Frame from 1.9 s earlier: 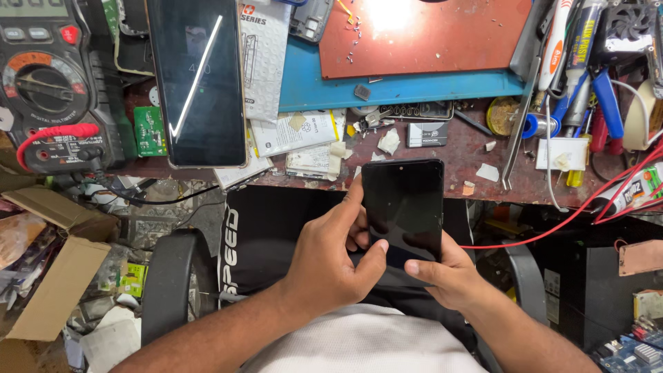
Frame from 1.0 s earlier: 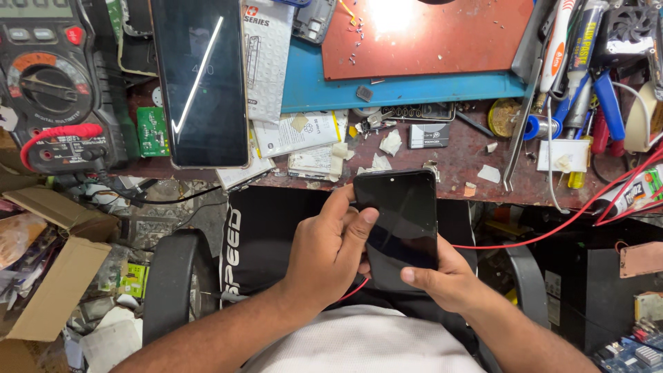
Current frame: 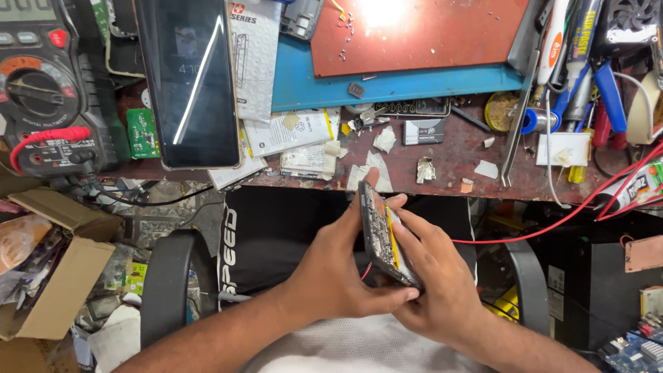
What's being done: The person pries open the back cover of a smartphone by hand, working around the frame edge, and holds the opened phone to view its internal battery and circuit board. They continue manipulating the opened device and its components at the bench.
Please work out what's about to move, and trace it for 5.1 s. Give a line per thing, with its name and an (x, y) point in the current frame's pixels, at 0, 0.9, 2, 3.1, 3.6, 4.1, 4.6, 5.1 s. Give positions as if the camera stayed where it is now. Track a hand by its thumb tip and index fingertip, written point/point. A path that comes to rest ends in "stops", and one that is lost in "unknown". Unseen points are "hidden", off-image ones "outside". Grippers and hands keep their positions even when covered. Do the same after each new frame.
black Realme smartphone with exposed battery and circuit board: (386, 238) (380, 277) (392, 296) (386, 266) (370, 259) (365, 261) (369, 260) (384, 257)
left hand: (410, 296)/(376, 175) (353, 345)/(403, 206) (373, 366)/(421, 264) (384, 324)/(391, 192) (368, 314)/(389, 221) (355, 319)/(381, 212) (367, 318)/(381, 210) (385, 312)/(382, 182)
right hand: (383, 285)/(399, 220) outside/(444, 292) outside/(420, 285) (391, 328)/(390, 222) (365, 322)/(378, 223) (353, 319)/(389, 228) (360, 319)/(386, 230) (381, 321)/(392, 219)

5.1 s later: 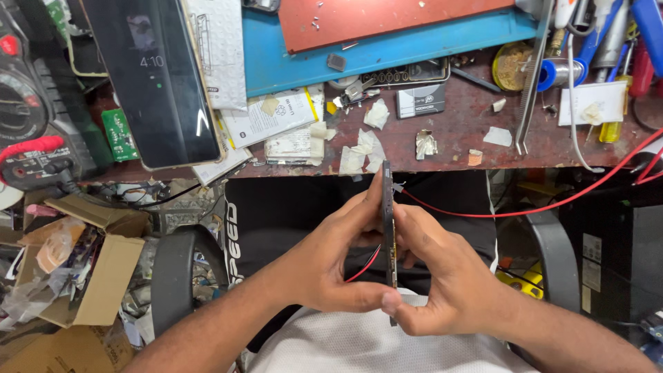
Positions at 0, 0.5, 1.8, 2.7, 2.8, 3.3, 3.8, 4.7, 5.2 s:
left hand: (391, 297)/(384, 161) (396, 288)/(392, 166) (390, 297)/(394, 182) (391, 296)/(399, 192) (390, 295)/(400, 190) (390, 294)/(403, 194) (390, 296)/(395, 195) (391, 298)/(389, 183) (406, 270)/(357, 179)
right hand: (393, 304)/(394, 200) (397, 309)/(390, 203) (389, 313)/(385, 211) stops

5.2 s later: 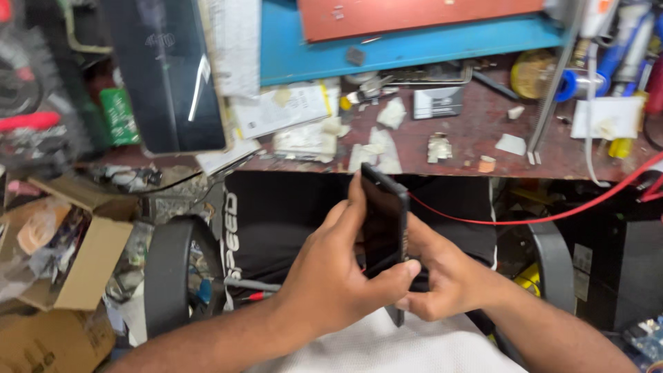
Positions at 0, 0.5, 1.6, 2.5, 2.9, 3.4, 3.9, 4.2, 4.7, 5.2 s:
black Realme smartphone with exposed battery and circuit board: (385, 236) (421, 227) (393, 234) (375, 244) (390, 258) (398, 262) (414, 261) (429, 254) (434, 254) (435, 253)
left hand: (406, 271)/(360, 176) (432, 274)/(377, 170) (409, 283)/(377, 158) (379, 302)/(373, 170) (392, 326)/(392, 188) (395, 325)/(391, 190) (424, 322)/(409, 189) (435, 318)/(417, 183) (443, 320)/(416, 184) (442, 319)/(418, 186)
right hand: (400, 302)/(383, 208) (440, 283)/(422, 215) (424, 247)/(398, 218) (400, 279)/(376, 211) (406, 269)/(398, 247) (409, 284)/(406, 250) (440, 277)/(431, 248) (451, 270)/(439, 240) (459, 270)/(442, 236) (464, 271)/(445, 233)

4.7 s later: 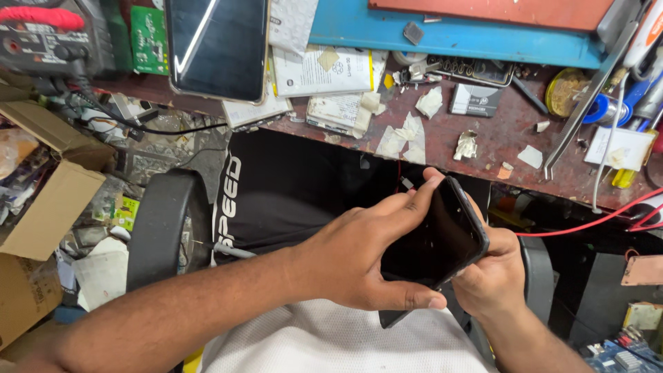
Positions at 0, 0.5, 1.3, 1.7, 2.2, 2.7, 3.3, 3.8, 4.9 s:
black Realme smartphone with exposed battery and circuit board: (433, 250) (433, 249) (433, 244) (433, 244) (430, 244) (428, 244) (425, 243) (420, 242) (411, 241)
left hand: (435, 314)/(427, 179) (434, 312)/(427, 182) (436, 303)/(429, 176) (436, 303)/(428, 176) (434, 302)/(426, 178) (435, 303)/(427, 180) (434, 301)/(426, 181) (430, 299)/(421, 175) (418, 296)/(409, 174)
right hand: (455, 268)/(441, 234) (458, 271)/(444, 232) (461, 263)/(447, 234) (462, 261)/(449, 235) (460, 261)/(449, 235) (458, 261)/(447, 241) (458, 260)/(444, 238) (443, 254)/(431, 231) (435, 256)/(426, 231)

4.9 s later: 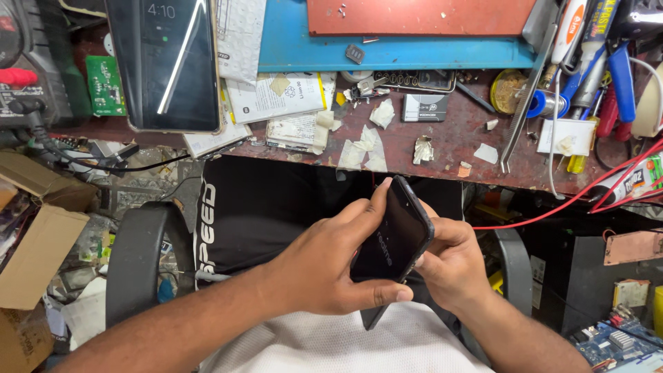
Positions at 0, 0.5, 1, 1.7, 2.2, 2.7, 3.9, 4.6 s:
black Realme smartphone with exposed battery and circuit board: (392, 249) (397, 250) (395, 246) (369, 257) (381, 246) (395, 220) (380, 216) (376, 213)
left hand: (401, 303)/(383, 183) (401, 315)/(388, 180) (399, 308)/(385, 180) (361, 297)/(391, 200) (394, 287)/(379, 172) (413, 276)/(368, 157) (401, 262)/(360, 155) (397, 257)/(356, 155)
right hand: (417, 261)/(406, 237) (421, 258)/(408, 242) (422, 247)/(406, 229) (400, 258)/(379, 223) (408, 250)/(383, 216) (432, 249)/(403, 213) (439, 210)/(411, 221) (435, 209)/(397, 211)

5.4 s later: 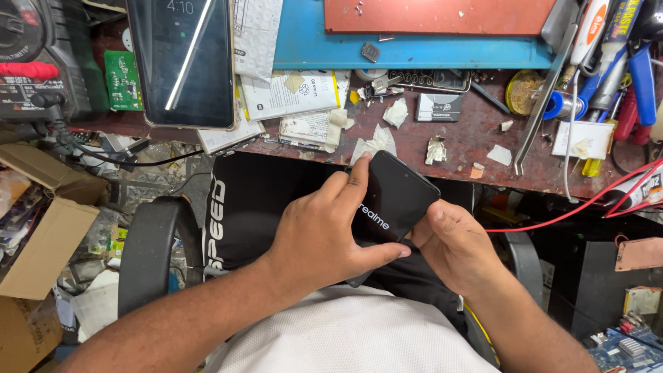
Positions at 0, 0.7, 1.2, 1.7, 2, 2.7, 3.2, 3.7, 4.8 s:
left hand: (404, 257)/(365, 154) (404, 257)/(365, 156) (404, 257)/(365, 156) (404, 258)/(364, 157) (404, 258)/(365, 157) (403, 257)/(362, 158) (403, 257)/(364, 157) (403, 258)/(362, 159) (388, 246)/(359, 156)

